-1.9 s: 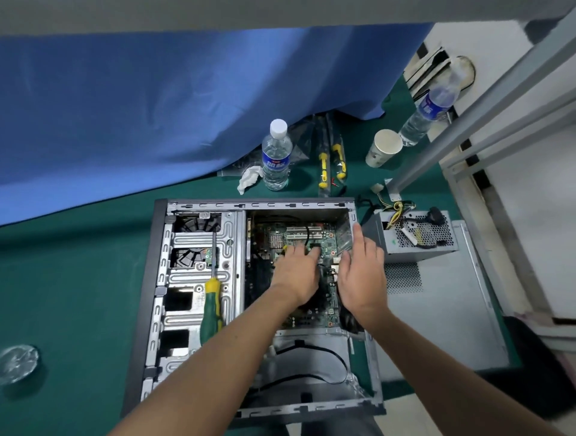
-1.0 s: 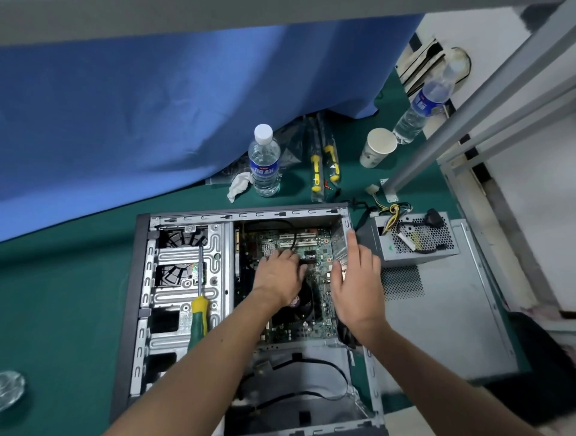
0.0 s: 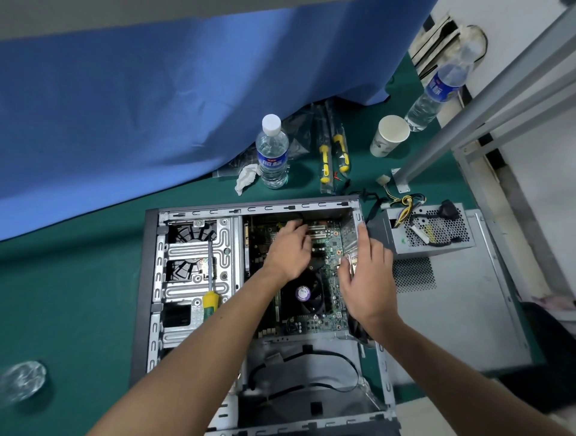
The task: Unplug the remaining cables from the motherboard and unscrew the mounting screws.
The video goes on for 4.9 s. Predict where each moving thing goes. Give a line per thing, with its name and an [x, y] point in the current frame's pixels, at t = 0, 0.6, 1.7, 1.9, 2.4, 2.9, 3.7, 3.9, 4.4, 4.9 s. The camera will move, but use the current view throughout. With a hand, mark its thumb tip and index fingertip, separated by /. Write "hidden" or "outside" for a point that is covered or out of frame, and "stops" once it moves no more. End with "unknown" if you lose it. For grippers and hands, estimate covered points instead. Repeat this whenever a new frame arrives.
green motherboard with CPU fan: [299, 280] [298, 280] [295, 282] [297, 284] [301, 286] [301, 286] [297, 283] [298, 284] [298, 284] [304, 299]
black cable with orange connector: [304, 229] [304, 229] [304, 229] [304, 229] [314, 225] [324, 219] stops
left hand: [308, 236]/[303, 225] [311, 325]/[309, 265] [321, 273]/[325, 255] [327, 264]/[332, 263] [303, 258]/[311, 243] [296, 255]/[293, 247] [337, 276]/[343, 264] [333, 286]/[338, 256] [291, 316]/[297, 272] [284, 346]/[287, 296]

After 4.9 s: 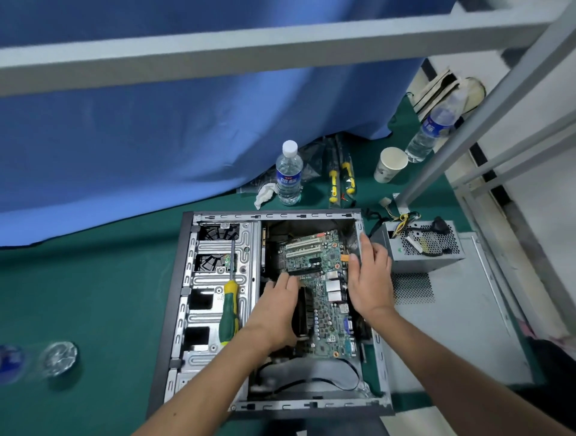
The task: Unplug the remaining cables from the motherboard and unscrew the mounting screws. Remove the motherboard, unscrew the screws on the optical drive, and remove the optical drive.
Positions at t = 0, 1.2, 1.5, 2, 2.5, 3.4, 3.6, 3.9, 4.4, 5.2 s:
green motherboard with CPU fan: [311, 295] [365, 314] [377, 314] [375, 320] [382, 357] [568, 430] [560, 401] [513, 365] [492, 356] [418, 387]
left hand: [291, 335]/[296, 291] [368, 343]/[382, 276] [328, 279]/[291, 247] [308, 290]/[291, 289] [325, 298]/[320, 297] [469, 385]/[434, 359] [459, 403]/[434, 367] [382, 364]/[389, 317] [380, 371]/[388, 337] [242, 306]/[224, 295]
right hand: [352, 254]/[359, 237] [406, 316]/[413, 271] [411, 313]/[414, 272] [378, 358]/[374, 272] [402, 367]/[390, 289] [560, 428]/[511, 348] [533, 399]/[499, 334] [497, 371]/[473, 322] [479, 368]/[456, 313] [322, 315]/[321, 280]

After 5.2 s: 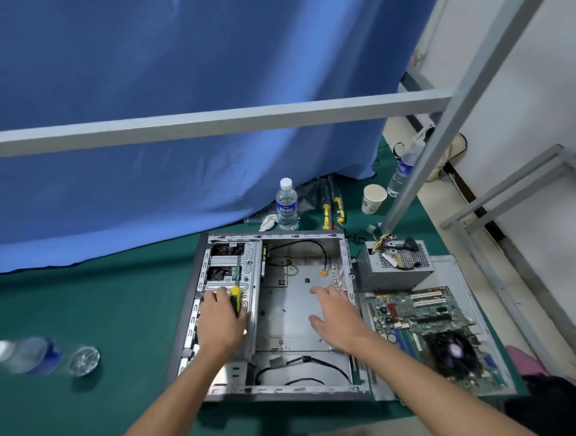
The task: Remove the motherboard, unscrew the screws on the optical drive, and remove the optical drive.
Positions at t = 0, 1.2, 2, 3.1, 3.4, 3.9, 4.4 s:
green and yellow screwdriver: [236, 294] [273, 277] [240, 251] [237, 252] [238, 258] [239, 250] [234, 249]
left hand: [244, 306]/[229, 298] [235, 292]/[230, 268] stops
right hand: [308, 311]/[308, 284] [281, 273]/[276, 269] [233, 232]/[237, 232] [232, 227]/[226, 230] [228, 235]/[234, 231] [236, 226]/[229, 227] [233, 239]/[218, 240]

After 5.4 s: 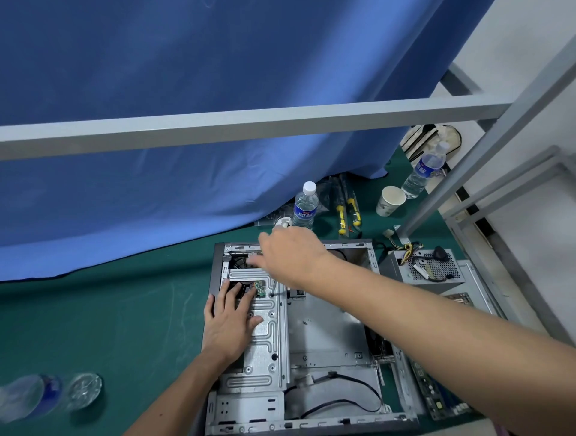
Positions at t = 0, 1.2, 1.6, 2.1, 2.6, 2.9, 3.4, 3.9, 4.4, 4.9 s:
green and yellow screwdriver: hidden [273, 278] [276, 271] [295, 258] [347, 294] [355, 313] [434, 335] [396, 366] [417, 326] [311, 274]
left hand: [259, 310]/[251, 283] [271, 293]/[269, 294] [273, 294]/[268, 300] [265, 297]/[265, 294] [309, 314]/[313, 307] [342, 336]/[344, 327] [300, 340]/[274, 300] [298, 343]/[273, 305] [297, 344]/[272, 305] [265, 306]/[256, 287]
right hand: [261, 253]/[265, 243] [274, 260]/[264, 248] [261, 250]/[267, 243] [299, 233]/[301, 236] [323, 323]/[328, 316] [338, 327]/[342, 330] [415, 350]/[418, 360] [396, 376]/[393, 382] [411, 345]/[408, 333] [322, 272]/[321, 270]

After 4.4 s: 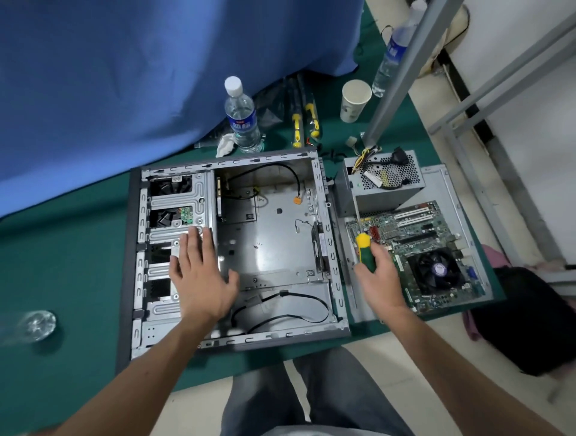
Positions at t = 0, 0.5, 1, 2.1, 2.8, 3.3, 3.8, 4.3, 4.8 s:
green and yellow screwdriver: [363, 239] [217, 190] [183, 167] [171, 155] [132, 140] [139, 140] [146, 140] [147, 137] [122, 139]
left hand: [230, 267]/[201, 231] [186, 232]/[180, 213] [167, 197]/[160, 179] [166, 196]/[165, 191] stops
right hand: [354, 258]/[353, 247] [228, 185]/[229, 184] [189, 155]/[194, 159] [172, 142]/[180, 148] [128, 115]/[126, 114] [97, 142]/[104, 134] [122, 110]/[144, 109] [126, 100]/[140, 101] [114, 124]/[102, 125]

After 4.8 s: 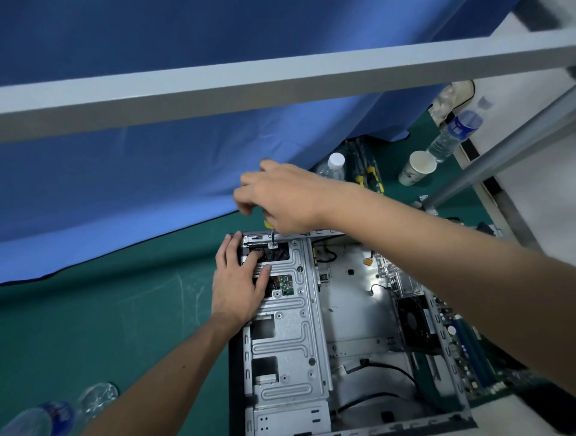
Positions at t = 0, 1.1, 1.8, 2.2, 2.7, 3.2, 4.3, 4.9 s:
green and yellow screwdriver: [270, 223] [282, 221] [282, 216] [274, 218] [266, 208] [270, 204] [284, 212] [334, 229]
left hand: [266, 265]/[258, 257] [265, 265]/[258, 258] [265, 265]/[258, 257] [265, 265]/[258, 257] [265, 266]/[258, 257] [266, 265]/[258, 258] [266, 264]/[258, 258] [272, 269]/[257, 245]
right hand: [265, 209]/[251, 209] [279, 197]/[269, 194] [268, 193]/[279, 176] [256, 192]/[265, 179] [267, 201]/[254, 193] [257, 200]/[268, 183] [291, 207]/[276, 202] [345, 226]/[350, 214]

